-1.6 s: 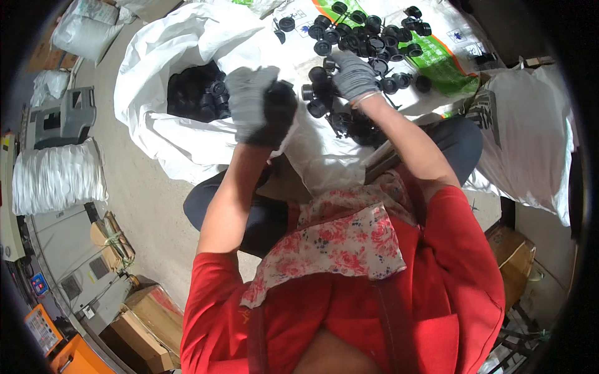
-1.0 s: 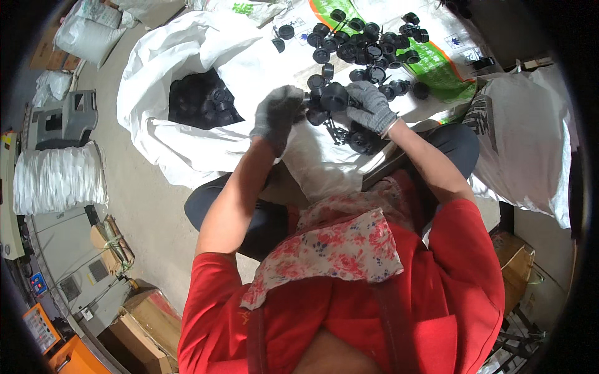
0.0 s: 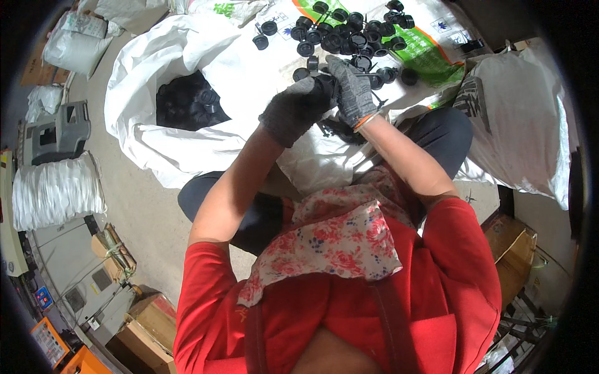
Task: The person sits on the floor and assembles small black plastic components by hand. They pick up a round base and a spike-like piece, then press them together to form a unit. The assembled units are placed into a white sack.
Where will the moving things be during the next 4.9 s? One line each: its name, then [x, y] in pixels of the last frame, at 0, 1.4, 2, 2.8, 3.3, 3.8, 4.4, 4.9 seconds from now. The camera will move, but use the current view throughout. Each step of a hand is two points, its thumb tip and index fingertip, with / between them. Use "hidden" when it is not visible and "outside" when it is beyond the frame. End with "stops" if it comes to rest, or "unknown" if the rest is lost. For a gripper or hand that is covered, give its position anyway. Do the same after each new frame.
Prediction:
black round plastic cap: hidden [316, 96] [274, 76] hidden hidden hidden hidden hidden
black round plastic cap: hidden [342, 96] [348, 69] hidden hidden hidden hidden hidden
black round plastic cap: hidden hidden hidden [338, 109] [312, 98] [314, 113] hidden hidden
black round plastic cap: hidden hidden hidden hidden [341, 96] [344, 92] [347, 88] [319, 100]
left hand: [325, 104]/[325, 89] [326, 105]/[327, 95] [291, 74]/[296, 77] [276, 95]/[250, 76] [305, 102]/[310, 97] [324, 133]/[324, 109] [257, 107]/[243, 83] [289, 95]/[300, 88]
right hand: [332, 62]/[322, 58] [342, 100]/[333, 69] [334, 37]/[340, 50] [348, 103]/[348, 102] [345, 87]/[349, 86] [330, 109]/[321, 88] [349, 54]/[347, 63] [314, 80]/[309, 73]

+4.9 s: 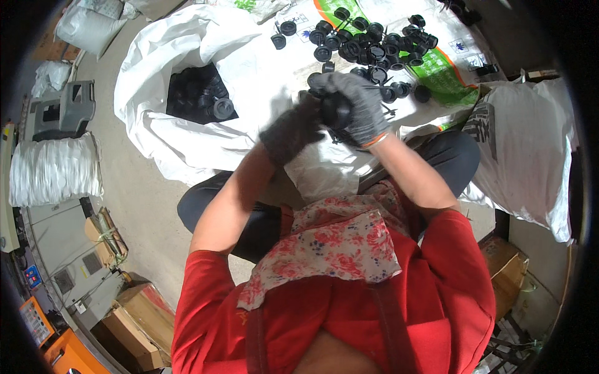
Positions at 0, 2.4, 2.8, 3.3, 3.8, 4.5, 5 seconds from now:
black round plastic cap: hidden [295, 102] [280, 96] hidden hidden hidden hidden
black round plastic cap: hidden [346, 120] [305, 105] hidden hidden hidden hidden
black round plastic cap: hidden hidden hidden [335, 115] [330, 111] [308, 107] [300, 112]
left hand: [306, 101]/[317, 96] [312, 109]/[309, 99] [311, 112]/[306, 101] [321, 112]/[306, 90] [332, 115]/[334, 101] [314, 102]/[320, 97] [321, 126]/[323, 115]
right hand: [332, 90]/[328, 82] [346, 96]/[341, 103] [316, 92]/[312, 81] [353, 119]/[355, 114] [345, 127]/[346, 104] [365, 87]/[363, 102] [324, 103]/[324, 97]

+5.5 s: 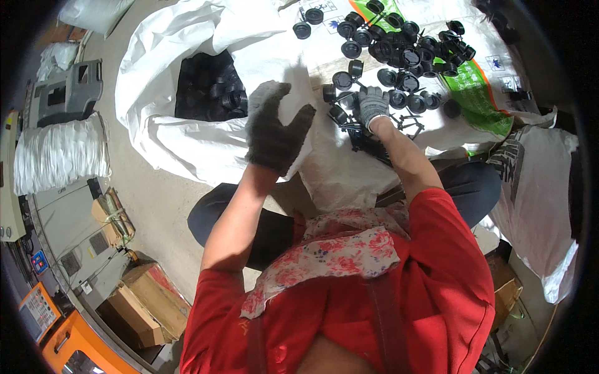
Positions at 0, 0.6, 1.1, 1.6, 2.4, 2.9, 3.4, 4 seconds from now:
black round plastic cap: [354, 103] [349, 125] [338, 112] hidden hidden hidden hidden hidden
black round plastic cap: hidden hidden hidden [344, 112] [347, 140] [332, 136] [337, 123] hidden
black round plastic cap: hidden hidden hidden hidden [405, 111] [405, 111] [405, 111] [399, 93]
left hand: [307, 109]/[292, 87] [362, 157]/[362, 148] [320, 100]/[345, 95] [283, 100]/[245, 73] [350, 129]/[356, 127] [333, 141]/[333, 134] [351, 143]/[354, 114] [307, 109]/[289, 83]
right hand: [362, 106]/[363, 94] [370, 152]/[366, 140] [339, 96]/[335, 84] [341, 109]/[350, 96] [355, 159]/[353, 134] [381, 186]/[375, 185] [337, 101]/[328, 85] [399, 74]/[419, 71]

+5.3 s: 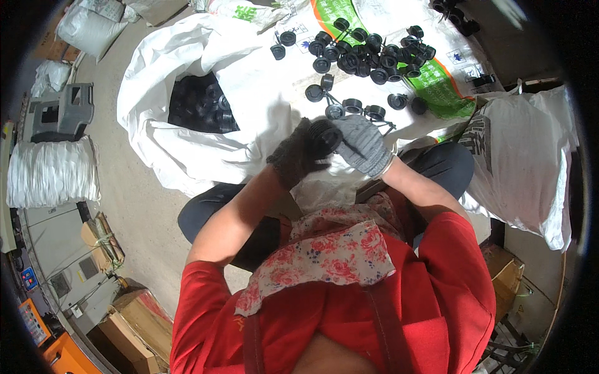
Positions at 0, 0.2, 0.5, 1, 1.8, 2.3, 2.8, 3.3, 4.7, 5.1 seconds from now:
black round plastic cap: [324, 137] [328, 137] [326, 152] [303, 117] hidden hidden hidden hidden hidden hidden
black round plastic cap: [374, 112] [374, 112] [374, 112] [374, 112] [348, 114] [316, 131] [323, 147] [284, 116] hidden hidden
black round plastic cap: hidden hidden hidden hidden [325, 127] [325, 127] [325, 127] hidden [324, 135] [304, 125]
left hand: [324, 134]/[331, 119] [326, 145]/[333, 134] [330, 163]/[335, 146] [315, 121]/[322, 113] [309, 133]/[297, 110] [320, 128]/[320, 127] [323, 153]/[321, 149] [296, 117]/[301, 106] [316, 127]/[331, 127] [313, 121]/[317, 119]
right hand: [334, 144]/[329, 119] [337, 143]/[332, 113] [335, 142]/[321, 119] [313, 103]/[308, 91] [347, 123]/[350, 115] [336, 150]/[328, 130] [342, 152]/[339, 150] [296, 88]/[288, 81] [338, 140]/[332, 118] [372, 100]/[366, 118]

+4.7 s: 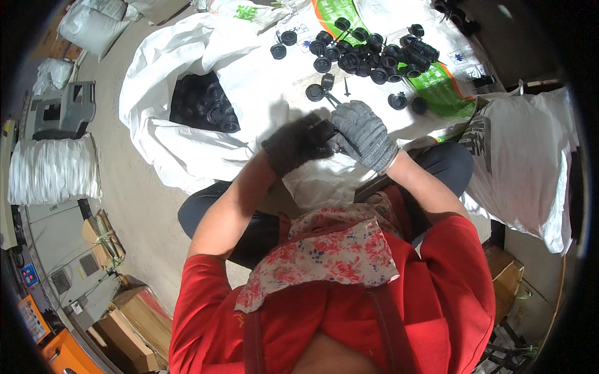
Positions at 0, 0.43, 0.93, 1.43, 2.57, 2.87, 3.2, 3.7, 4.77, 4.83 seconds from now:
black round plastic cap: [323, 134] [303, 124] [266, 113] hidden hidden hidden hidden hidden hidden hidden
black round plastic cap: hidden [359, 129] [288, 126] hidden hidden hidden hidden hidden hidden hidden
black round plastic cap: [315, 93] [315, 93] [315, 93] [315, 93] [327, 150] [301, 130] [298, 116] hidden hidden hidden
black round plastic cap: [328, 81] [328, 81] [328, 81] [328, 81] [367, 127] [382, 148] [319, 115] hidden hidden hidden
black round plastic cap: hidden hidden hidden hidden hidden hidden hidden [333, 56] [309, 111] [310, 115]
joined pair of black plastic caps: hidden hidden hidden hidden hidden hidden [325, 53] [324, 62] [292, 84] [292, 84]
left hand: [315, 126]/[330, 126] [311, 120]/[316, 118] [289, 121]/[287, 109] [278, 119]/[262, 98] [327, 151]/[332, 151] [314, 131]/[313, 130] [298, 110]/[313, 103] [266, 116]/[248, 90] [307, 114]/[295, 105] [300, 111]/[295, 107]
right hand: [337, 139]/[331, 118] [370, 100]/[364, 117] [314, 111]/[307, 99] [329, 106]/[337, 105] [339, 147]/[336, 132] [365, 134]/[367, 143] [313, 97]/[311, 88] [333, 69]/[337, 53] [341, 125]/[335, 115] [342, 125]/[336, 111]

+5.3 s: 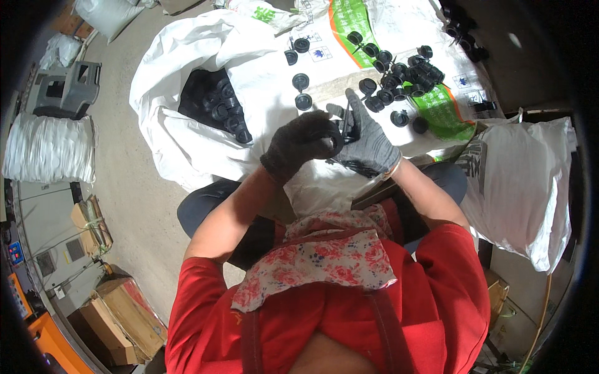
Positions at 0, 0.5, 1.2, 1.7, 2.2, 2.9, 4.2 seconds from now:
black round plastic cap: [328, 136] [327, 159] [316, 131] hidden hidden hidden hidden
black round plastic cap: hidden hidden hidden [354, 123] [320, 128] [293, 124] hidden
black round plastic cap: hidden hidden hidden [355, 144] [348, 136] [366, 150] hidden
left hand: [326, 148]/[328, 119] [329, 158]/[329, 150] [326, 129]/[323, 112] [298, 115]/[277, 94] [329, 137]/[328, 128] [315, 127]/[312, 124] [325, 140]/[320, 120]
right hand: [329, 153]/[338, 102] [337, 139]/[330, 117] [326, 98]/[324, 90] [361, 145]/[360, 138] [352, 138]/[355, 119] [350, 132]/[343, 136] [331, 137]/[322, 110]

